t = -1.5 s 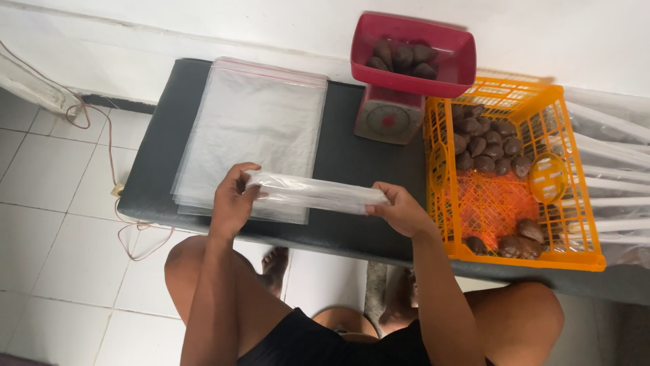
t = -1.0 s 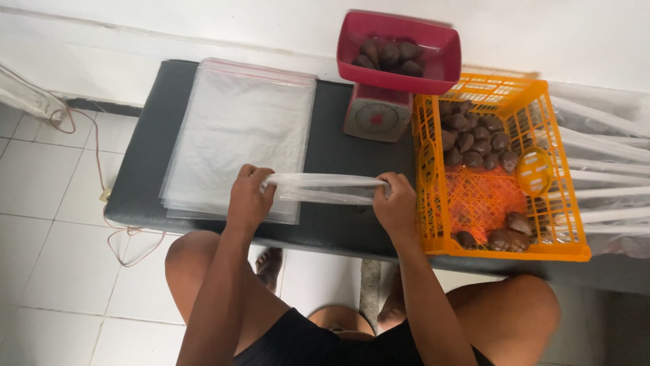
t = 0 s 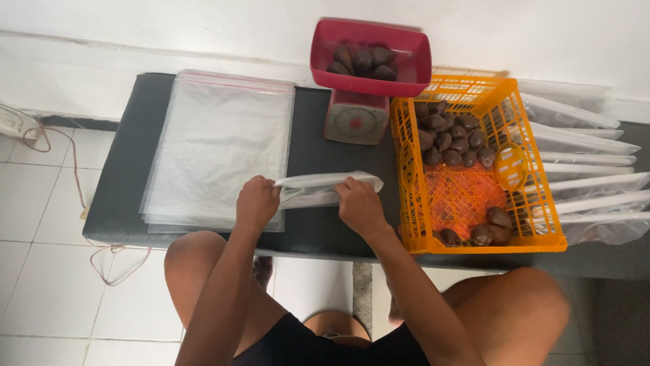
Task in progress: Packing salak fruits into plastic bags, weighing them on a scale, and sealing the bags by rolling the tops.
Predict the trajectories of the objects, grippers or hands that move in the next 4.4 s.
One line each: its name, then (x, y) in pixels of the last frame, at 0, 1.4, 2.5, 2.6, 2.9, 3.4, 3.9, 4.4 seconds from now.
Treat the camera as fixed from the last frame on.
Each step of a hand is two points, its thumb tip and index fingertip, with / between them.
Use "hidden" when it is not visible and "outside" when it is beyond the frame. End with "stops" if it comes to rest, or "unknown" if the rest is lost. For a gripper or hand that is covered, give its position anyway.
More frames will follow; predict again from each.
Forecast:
clear plastic bag with rolled rim: (325, 189) (343, 191) (338, 190) stops
brown salak fruit: (383, 73) (383, 73) (409, 57) (421, 44) (396, 117) (313, 184) stops
left hand: (275, 189)/(276, 192) (319, 183)/(321, 182) (300, 169)/(303, 168) (300, 168)/(302, 168) (301, 172)/(304, 171) (289, 178)/(284, 163) (290, 173)/(288, 165) (289, 169)/(289, 162)
right hand: (346, 193)/(338, 192) (351, 167)/(351, 151) (411, 52)/(415, 55) (431, 45)/(432, 43) (406, 118)/(397, 97) (328, 193)/(329, 175) (349, 106)/(347, 101) (338, 52)/(348, 38)

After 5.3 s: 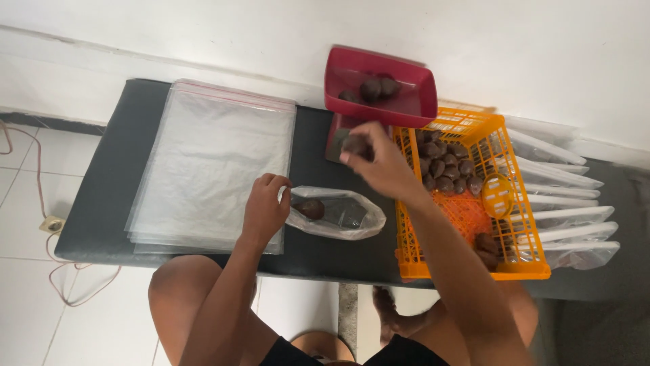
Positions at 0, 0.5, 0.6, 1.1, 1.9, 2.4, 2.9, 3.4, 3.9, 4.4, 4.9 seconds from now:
brown salak fruit: (354, 145) (331, 206) (331, 206) (332, 214) stops
brown salak fruit: (371, 88) (371, 88) (371, 88) (371, 88) (371, 88) (373, 85) (396, 151) (356, 215) (354, 226) stops
left hand: (287, 191)/(290, 187) (306, 232)/(308, 222) (295, 236)/(302, 222) (296, 238)/(305, 221) (300, 221)/(306, 208) (301, 230)/(306, 220) (320, 227)/(327, 218) (329, 236)/(336, 228) (354, 212)/(358, 219) (364, 73)/(367, 68) (349, 95)/(353, 89)
right hand: (345, 158)/(353, 132) (342, 219)/(338, 204) (341, 225)/(336, 211) (356, 240)/(346, 230) (421, 121)/(415, 110) (380, 88)/(369, 80) (389, 162)/(389, 135) (364, 224)/(362, 200) (398, 220)/(392, 208) (393, 216)/(390, 211) (394, 213)/(391, 210)

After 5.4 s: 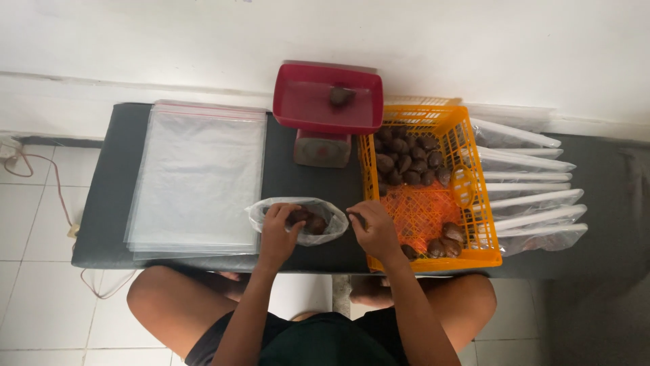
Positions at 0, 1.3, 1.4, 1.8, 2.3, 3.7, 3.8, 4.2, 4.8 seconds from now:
clear plastic bag with rolled rim: (300, 220) (295, 224) (295, 224) (295, 224) (296, 221) (294, 234) (293, 233) (291, 218) (302, 233)
brown salak fruit: (299, 216) (313, 212) (313, 212) (313, 212) (313, 212) hidden hidden hidden hidden
brown salak fruit: (339, 97) (336, 97) (336, 97) (345, 138) (307, 228) hidden hidden hidden hidden
left hand: (304, 221)/(299, 207) (250, 262)/(255, 254) (248, 264)/(254, 257) (256, 254)/(258, 246) (279, 245)/(286, 238) (260, 236)/(254, 236) (247, 237)/(245, 235) (232, 229)/(232, 224) (258, 247)/(259, 236)
right hand: (350, 215)/(348, 212) (342, 103)/(333, 95) (341, 104)/(334, 95) (331, 153)/(342, 125) (300, 232)/(304, 220) (327, 224)/(333, 216) (337, 221)/(338, 215) (353, 208)/(350, 202) (344, 219)/(344, 216)

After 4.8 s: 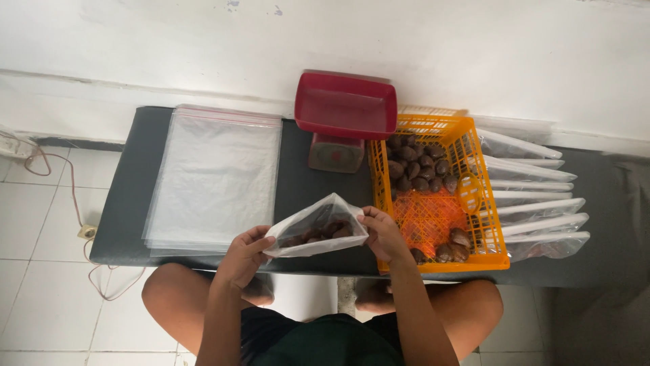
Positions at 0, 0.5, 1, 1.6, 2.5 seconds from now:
left hand: (275, 240)/(276, 230) (255, 225)/(252, 219) (293, 245)/(292, 234) (255, 223)/(252, 218) (274, 229)/(272, 226)
right hand: (358, 217)/(357, 214) (388, 217)/(384, 208) (360, 222)/(360, 218) (393, 217)/(389, 211) (380, 219)/(380, 213)

